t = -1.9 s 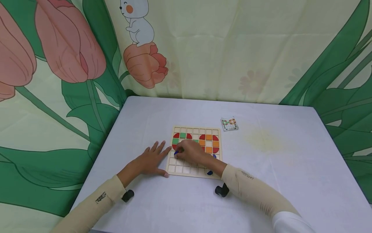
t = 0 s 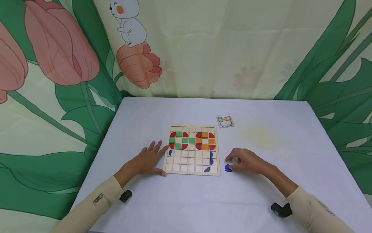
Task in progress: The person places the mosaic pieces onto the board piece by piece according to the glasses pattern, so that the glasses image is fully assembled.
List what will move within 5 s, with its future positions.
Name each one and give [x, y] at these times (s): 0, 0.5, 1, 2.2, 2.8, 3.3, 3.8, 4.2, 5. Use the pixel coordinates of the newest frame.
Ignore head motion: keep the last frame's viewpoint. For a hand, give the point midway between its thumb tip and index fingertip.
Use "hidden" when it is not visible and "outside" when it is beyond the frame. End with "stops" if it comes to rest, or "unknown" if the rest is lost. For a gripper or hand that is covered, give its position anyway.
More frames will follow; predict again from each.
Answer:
blue semicircle mosaic piece: [228, 166] [228, 166] [227, 157] [225, 157] [216, 154] [189, 156] [170, 159] stops
right hand: [229, 166] [229, 165] [232, 156] [224, 159] [215, 158] [189, 158] [170, 161] [170, 160] [173, 159]

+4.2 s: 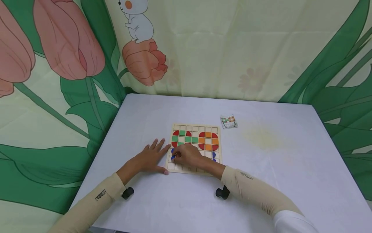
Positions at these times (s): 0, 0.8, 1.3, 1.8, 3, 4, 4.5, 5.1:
blue semicircle mosaic piece: [231, 171] [231, 171] [231, 171] [231, 170] [208, 164] [179, 162] stops
right hand: [173, 159] [176, 158] [212, 157] [231, 170] [210, 167] [179, 165] stops

